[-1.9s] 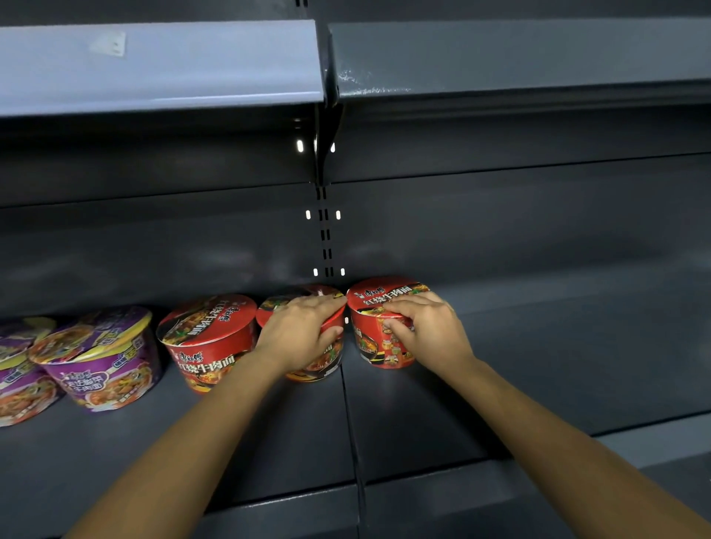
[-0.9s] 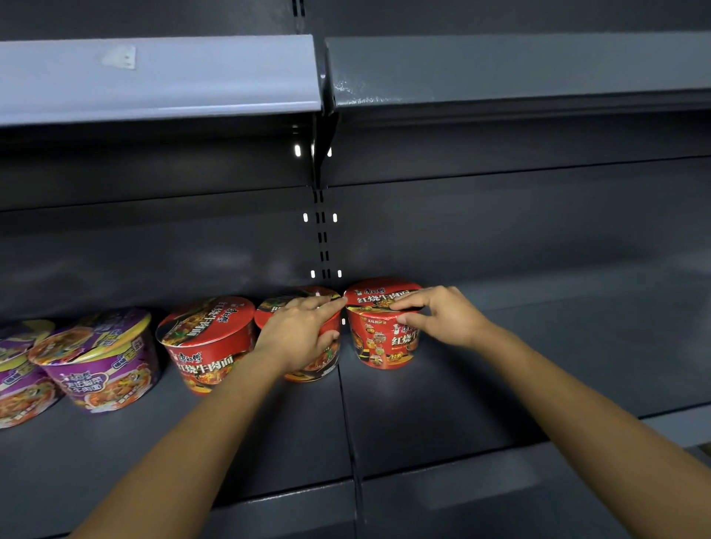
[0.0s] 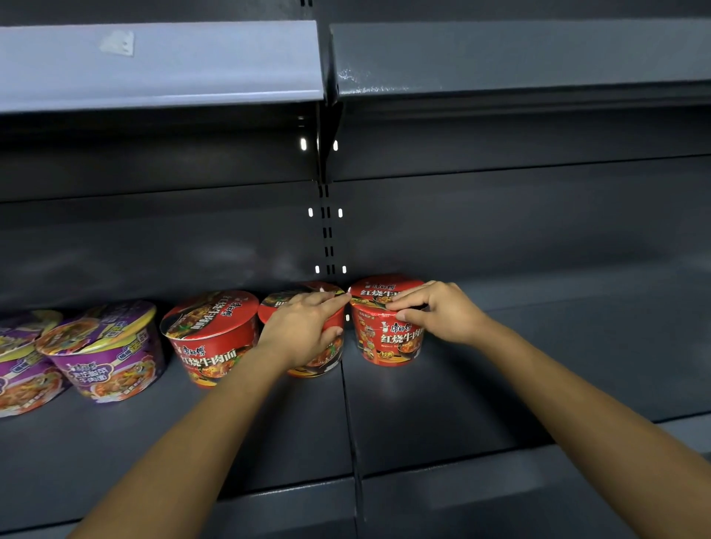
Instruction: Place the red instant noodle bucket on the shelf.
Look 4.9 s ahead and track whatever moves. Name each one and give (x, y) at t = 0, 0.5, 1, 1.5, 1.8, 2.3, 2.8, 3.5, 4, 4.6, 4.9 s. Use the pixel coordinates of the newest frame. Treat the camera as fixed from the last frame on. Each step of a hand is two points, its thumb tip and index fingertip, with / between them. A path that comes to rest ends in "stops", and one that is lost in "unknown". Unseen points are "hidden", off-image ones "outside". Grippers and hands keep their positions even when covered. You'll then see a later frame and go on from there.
left hand: (341, 322)/(348, 284) (342, 322)/(349, 284) (342, 322)/(349, 285) (341, 323)/(342, 285) (350, 320)/(345, 281) (316, 354)/(314, 319) (136, 491)/(157, 430) outside outside outside unknown
right hand: (396, 314)/(386, 302) (409, 300)/(390, 295) (406, 314)/(393, 302) (406, 319)/(391, 303) (406, 322)/(389, 302) (358, 348)/(341, 329) (169, 482)/(152, 447) outside outside outside outside

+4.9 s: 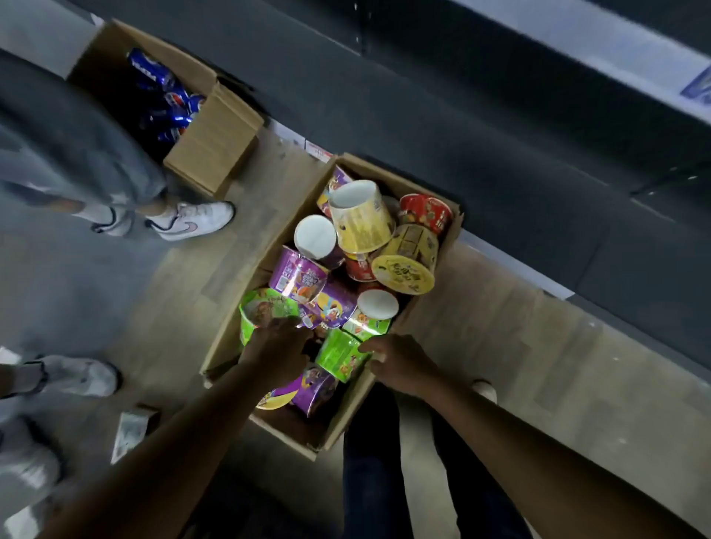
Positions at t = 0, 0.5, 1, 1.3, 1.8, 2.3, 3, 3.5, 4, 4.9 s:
purple instant noodle bucket: (280, 391) (273, 371) (277, 371) (287, 371) (327, 355) (404, 322) outside hidden hidden hidden
left hand: (306, 359)/(308, 338) (275, 415)/(272, 356) (276, 400)/(275, 351) (285, 393)/(291, 367) (322, 340)/(327, 330) (422, 290)/(422, 283) outside unknown
right hand: (367, 362)/(357, 347) (303, 398)/(299, 376) (289, 389)/(292, 373) (311, 393)/(309, 374) (324, 350)/(325, 335) (428, 300)/(418, 285) outside unknown

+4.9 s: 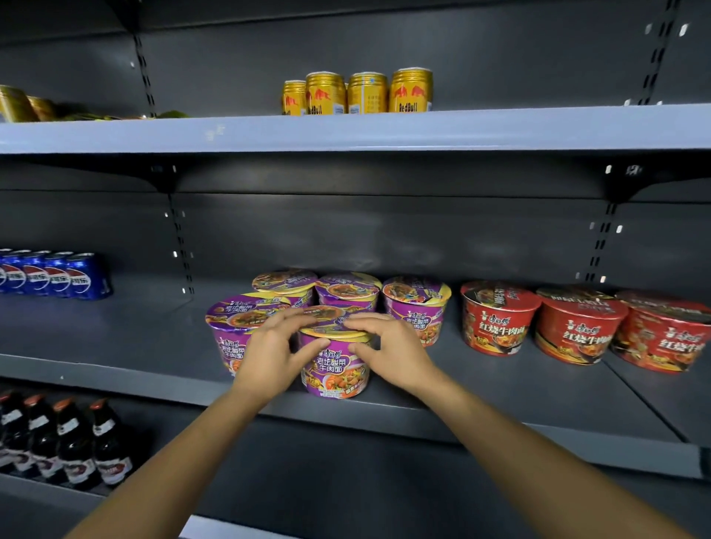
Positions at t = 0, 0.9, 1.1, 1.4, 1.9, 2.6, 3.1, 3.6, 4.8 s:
left hand: (326, 344)/(316, 319) (298, 347)/(291, 315) (292, 349)/(293, 315) (287, 350)/(293, 313) (286, 351)/(293, 311) (285, 353)/(293, 310) (290, 346)/(295, 304) (334, 391)/(337, 344) outside
right hand: (348, 345)/(343, 320) (345, 348)/(340, 318) (344, 346)/(339, 317) (345, 345)/(340, 316) (341, 346)/(340, 316) (343, 346)/(340, 317) (354, 352)/(356, 306) (384, 402)/(381, 344) outside

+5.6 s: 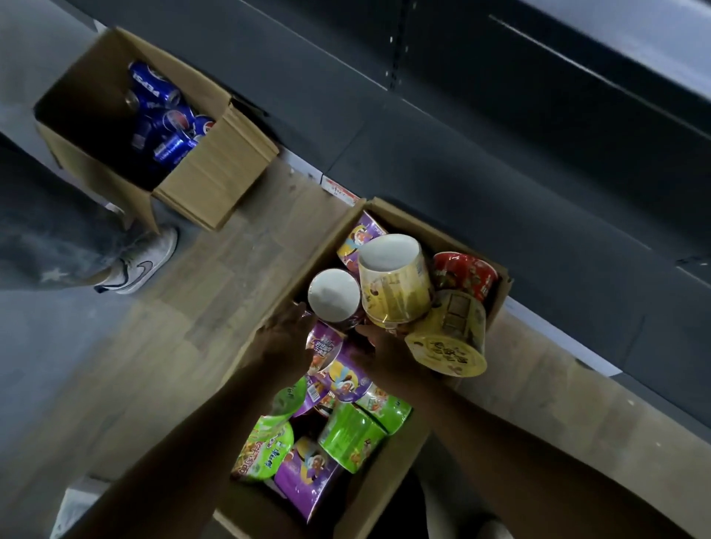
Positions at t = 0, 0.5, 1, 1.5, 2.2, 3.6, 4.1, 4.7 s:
purple instant noodle bucket: (320, 347) (323, 350) (317, 370) (388, 396) hidden hidden hidden hidden
left hand: (314, 341)/(316, 303) (314, 331)/(321, 318) (312, 340)/(310, 335) (395, 347)/(384, 337) outside unknown
right hand: (345, 354)/(348, 340) (339, 350)/(334, 327) (352, 365)/(343, 337) (403, 361)/(394, 348) outside unknown

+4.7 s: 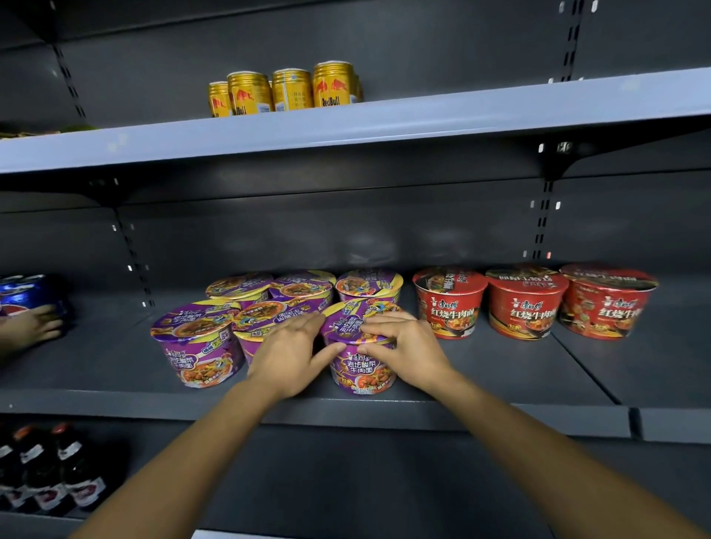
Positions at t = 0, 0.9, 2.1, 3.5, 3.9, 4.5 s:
left hand: (345, 341)/(325, 307) (336, 345)/(330, 306) (330, 354)/(330, 305) (329, 356)/(329, 306) (331, 353)/(330, 304) (289, 415)/(295, 363)
right hand: (359, 347)/(360, 320) (357, 346)/(360, 320) (360, 343)/(360, 319) (378, 336)/(364, 320) (380, 344)/(363, 321) (333, 394)/(317, 378)

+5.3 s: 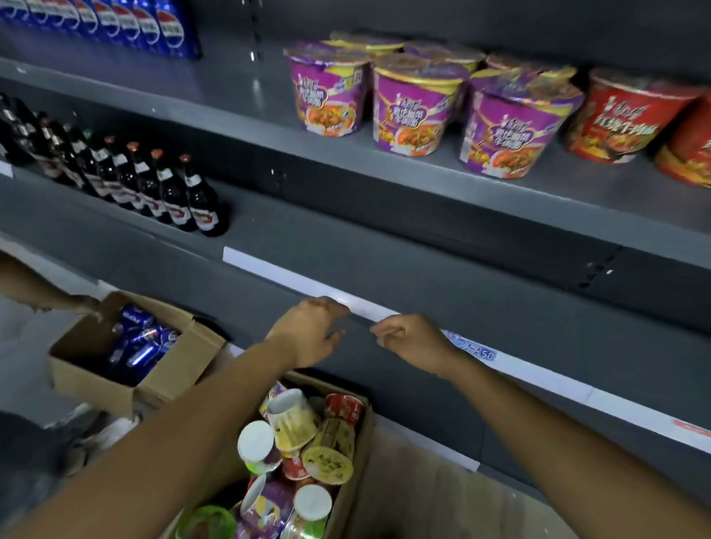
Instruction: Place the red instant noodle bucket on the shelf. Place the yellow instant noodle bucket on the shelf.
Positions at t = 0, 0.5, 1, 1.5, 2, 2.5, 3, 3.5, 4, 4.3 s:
yellow instant noodle bucket: (330, 451) (330, 451) (330, 451) (336, 444) (337, 444) (338, 446) (349, 431) (354, 383) (367, 325) (376, 304)
left hand: (343, 326)/(348, 300) (321, 406)/(317, 381) (323, 448)/(315, 421) (325, 455)/(319, 421) (328, 450)/(320, 422) (332, 441)/(325, 424) (342, 448)/(346, 404) (347, 420)/(356, 367) (373, 335)/(376, 291) (381, 287)/(381, 262)
right hand: (381, 340)/(370, 332) (369, 414)/(366, 397) (353, 447)/(354, 421) (337, 468)/(347, 430) (343, 464)/(354, 434) (351, 445)/(351, 431) (367, 412)/(361, 416) (382, 367)/(375, 371) (398, 291)/(396, 284) (404, 260)/(391, 257)

